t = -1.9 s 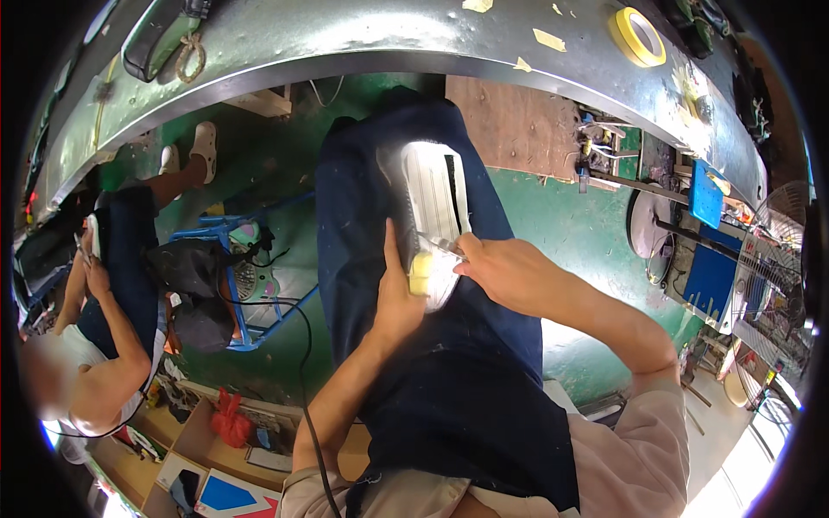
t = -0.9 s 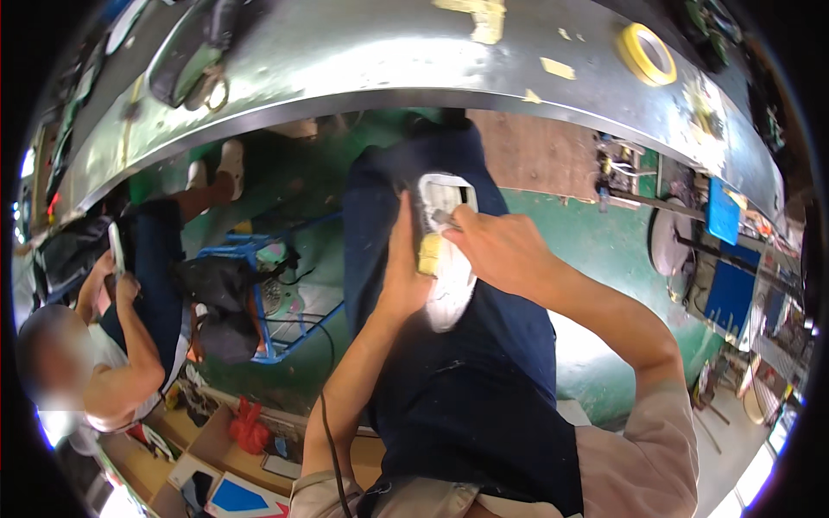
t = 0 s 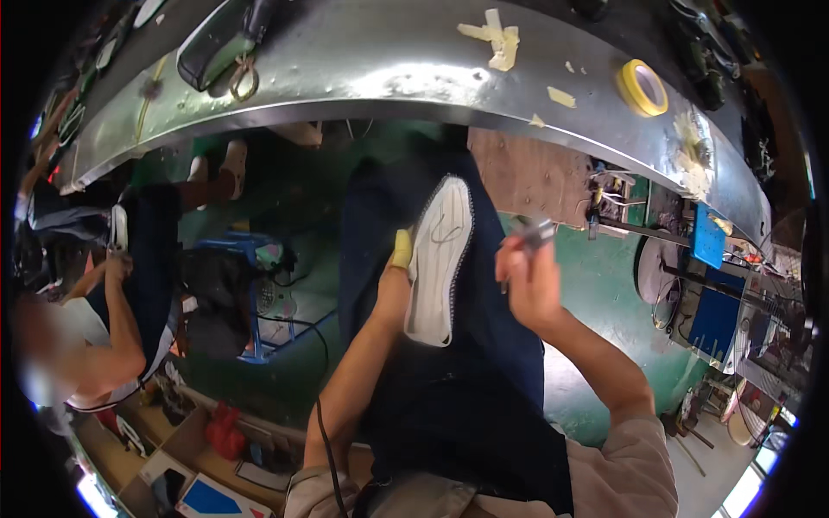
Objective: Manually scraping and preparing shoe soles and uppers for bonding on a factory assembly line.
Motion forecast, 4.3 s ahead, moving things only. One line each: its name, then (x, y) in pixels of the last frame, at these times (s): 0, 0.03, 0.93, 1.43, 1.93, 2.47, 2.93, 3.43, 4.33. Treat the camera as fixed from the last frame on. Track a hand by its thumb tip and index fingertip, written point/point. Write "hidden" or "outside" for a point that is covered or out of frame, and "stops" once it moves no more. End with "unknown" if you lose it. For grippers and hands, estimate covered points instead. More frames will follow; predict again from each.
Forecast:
metal lasting pliers: (531, 238) (494, 245) (446, 284) (445, 318) (450, 282) (463, 274) (480, 229) (480, 219) (570, 95)
black shoe on green last: (439, 262) (439, 261) (435, 259) (439, 265) (452, 261) (449, 265) (449, 268) (436, 268) (436, 284)
left hand: (409, 239)/(429, 232) (408, 236)/(433, 228) (421, 275)/(409, 243) (425, 281)/(415, 240) (460, 311)/(410, 239) (424, 240)/(431, 231) (452, 262)/(441, 226) (423, 249)/(417, 230) (391, 256)/(441, 247)
right hand: (489, 256)/(491, 249) (480, 260)/(487, 253) (445, 289)/(462, 283) (457, 330)/(472, 319) (461, 299)/(471, 286) (460, 267)/(464, 282) (478, 255)/(490, 249) (476, 247)/(488, 249) (426, 340)/(426, 286)

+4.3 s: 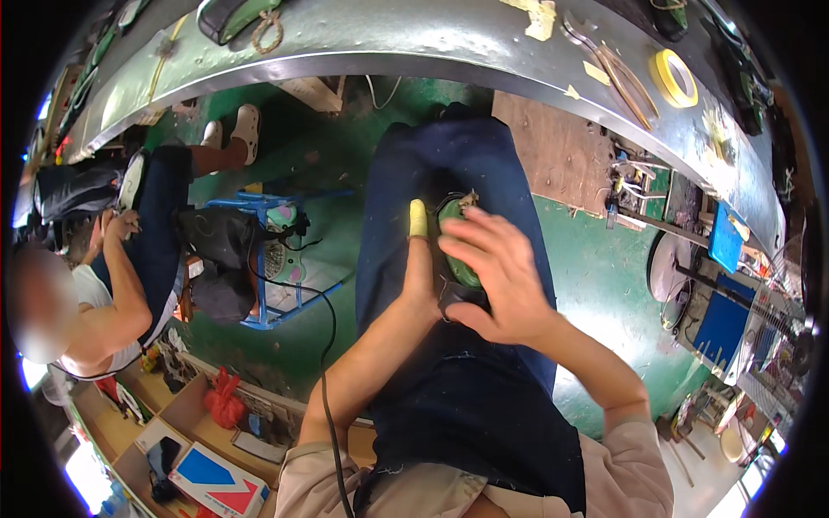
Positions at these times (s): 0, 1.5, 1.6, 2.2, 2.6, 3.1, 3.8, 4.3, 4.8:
metal lasting pliers: (611, 69) (611, 69) (611, 69) (599, 55) (591, 47) (524, 185) (498, 226) (502, 233) (498, 198)
black shoe on green last: (457, 249) outside outside outside outside outside hidden hidden hidden
black shoe on green last: hidden outside outside (587, 57) (474, 235) (486, 236) (480, 237) (484, 241) (485, 244)
left hand: (410, 217)/(463, 212) (392, 202)/(386, 192) (391, 192)/(388, 189) (410, 173)/(428, 163) (403, 203)/(445, 192) (482, 203)/(471, 155) (446, 205)/(451, 165) (463, 194)/(476, 162) (455, 210)/(475, 160)
right hand: (445, 306)/(450, 246) outside outside (687, 44)/(665, 35) (601, 62)/(613, 41) (538, 212)/(512, 221) (511, 247)/(515, 251) (508, 250)/(518, 250) (506, 223)/(519, 220)

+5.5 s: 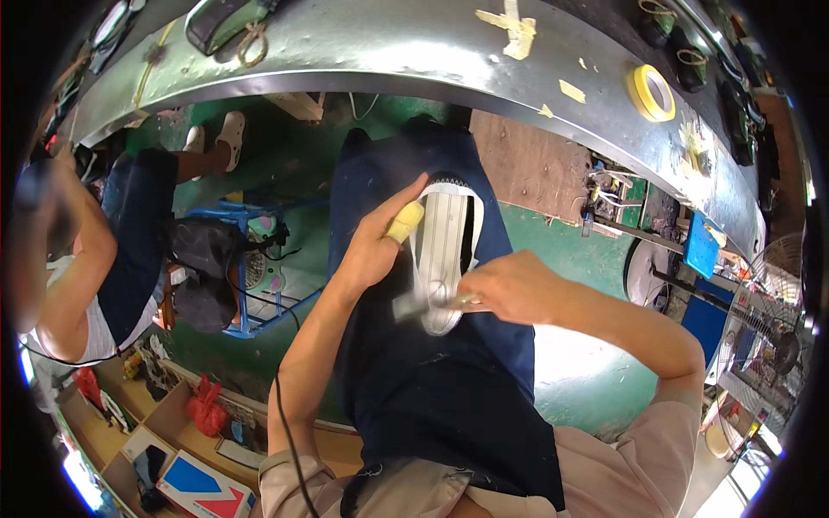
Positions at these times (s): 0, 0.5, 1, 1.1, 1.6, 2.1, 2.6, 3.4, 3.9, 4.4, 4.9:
metal lasting pliers: (434, 302) (480, 281) (491, 237) (494, 237) (455, 243) (452, 224) (444, 291) (445, 273) (452, 269) (459, 266) (451, 256)
black shoe on green last: (444, 253) (453, 251) (463, 250) (468, 246) (449, 249) (447, 255) (442, 249) (453, 248) (482, 270) (438, 247) (447, 239)
left hand: (393, 232)/(423, 177) (421, 218)/(426, 188) (430, 205)/(425, 175) (421, 196)/(412, 173) (427, 231)/(420, 191) (435, 256)/(419, 191) (437, 239)/(419, 187) (449, 302)/(417, 246) (445, 290)/(416, 227) (398, 220)/(413, 208) (419, 233)/(419, 197)
right hand: (481, 302)/(474, 291) (488, 315)/(486, 312) (495, 270)/(506, 256) (494, 268)/(506, 258) (460, 263)/(471, 253) (463, 235)/(476, 225) (465, 306)/(477, 304) (465, 290)/(483, 282) (508, 265)/(487, 275) (474, 284)/(481, 291) (481, 276)/(496, 267)

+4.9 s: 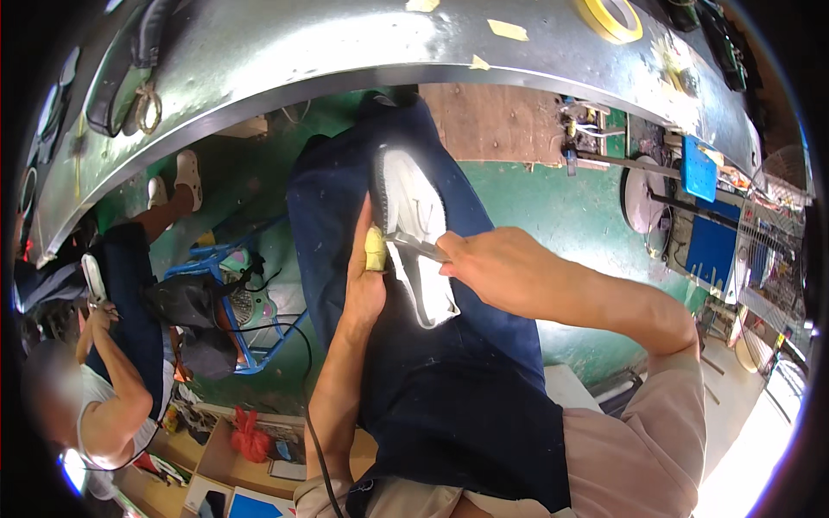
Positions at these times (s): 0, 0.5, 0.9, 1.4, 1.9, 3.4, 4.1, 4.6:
metal lasting pliers: (422, 247) (412, 251) (439, 264) (430, 292) (425, 260) (522, 32) (543, 25) (543, 25)
black shoe on green last: (411, 233) (399, 235) (402, 234) (401, 234) (412, 233) (387, 234) (448, 108) hidden
left hand: (378, 237)/(369, 198) (378, 245)/(364, 206) (384, 247)/(364, 204) (397, 267)/(353, 211) (435, 287)/(361, 220) (343, 212)/(376, 201) (365, 228)/(331, 169) (348, 243)/(330, 209)
right hand: (452, 271)/(467, 255) (424, 265)/(440, 256) (448, 288)/(454, 268) (454, 313)/(460, 296) (440, 281)/(453, 268) (533, 56)/(543, 27) (487, 189)/(480, 133) unknown

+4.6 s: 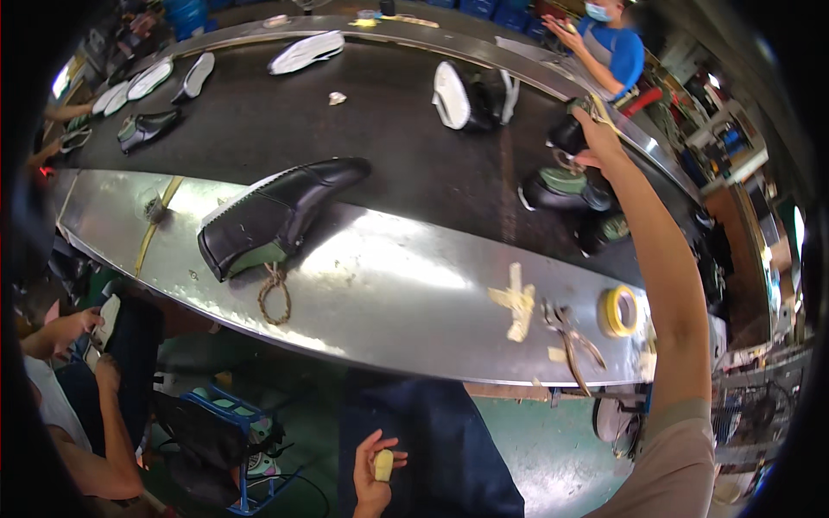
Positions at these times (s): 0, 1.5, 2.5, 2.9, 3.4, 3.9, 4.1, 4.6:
metal lasting pliers: (570, 339) (547, 325) (458, 458) (467, 470) (450, 468) (461, 444) (470, 444) (444, 481)
black shoe on green last: (571, 131) (579, 161) hidden hidden hidden hidden hidden hidden
black shoe on green last: (272, 218) (429, 468) (430, 484) (428, 475) (426, 477) (429, 477) (436, 477) (430, 471)
left hand: (386, 458)/(379, 431) (401, 423)/(402, 398) (400, 461)/(422, 425) (408, 410)/(432, 412) (411, 425)/(430, 414) (422, 450)/(424, 419) (427, 453)/(427, 419) (409, 460)/(411, 425)
right hand: (571, 112)/(579, 122) (550, 340)/(565, 313) (461, 471)/(467, 465) (466, 482)/(467, 479) (453, 484)/(460, 478) (456, 469)/(459, 455) (465, 466)/(474, 454) (473, 489)/(471, 482)

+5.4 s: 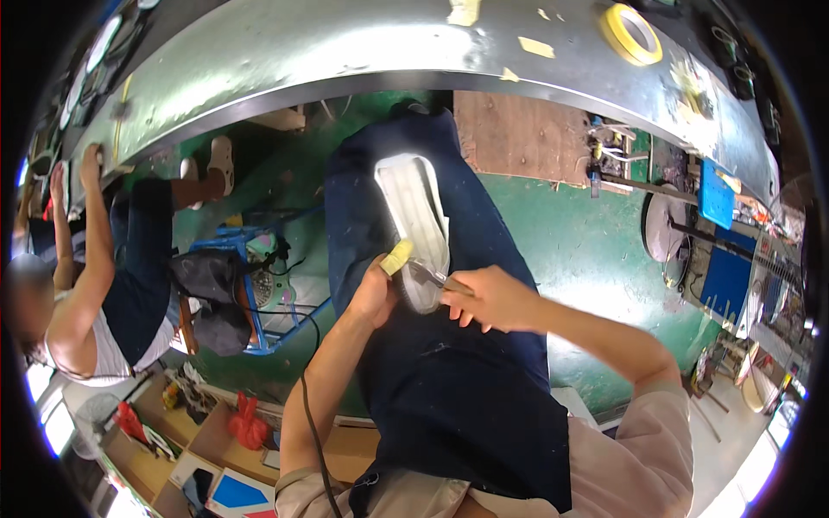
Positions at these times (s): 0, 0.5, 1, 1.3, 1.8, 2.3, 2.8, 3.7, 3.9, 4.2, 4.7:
metal lasting pliers: (438, 278) (475, 267) (445, 219) (454, 222) (419, 197) (519, 175) (452, 248) (429, 256) (421, 256) (456, 266) (471, 288)
black shoe on green last: (413, 231) (421, 235) (442, 240) (432, 238) (429, 239) (450, 258) (427, 231) (417, 234) (410, 232) (419, 231) (417, 235)
left hand: (401, 242)/(423, 243) (421, 277)/(393, 245) (422, 229)/(404, 186) (412, 234)/(385, 175) (430, 226)/(387, 175) (337, 203)/(345, 175) (379, 221)/(389, 193) (381, 242)/(383, 206) (393, 258)/(382, 227) (402, 245)/(395, 213) (429, 274)/(376, 220)
right hand: (446, 302)/(459, 305) (478, 294)/(494, 282) (462, 245)/(481, 231) (456, 251)/(468, 254) (433, 213)/(452, 202) (502, 223)/(496, 202) (452, 256)/(456, 268) (440, 273)/(458, 258) (425, 273)/(442, 263) (466, 286)/(484, 277) (480, 305)/(494, 306)

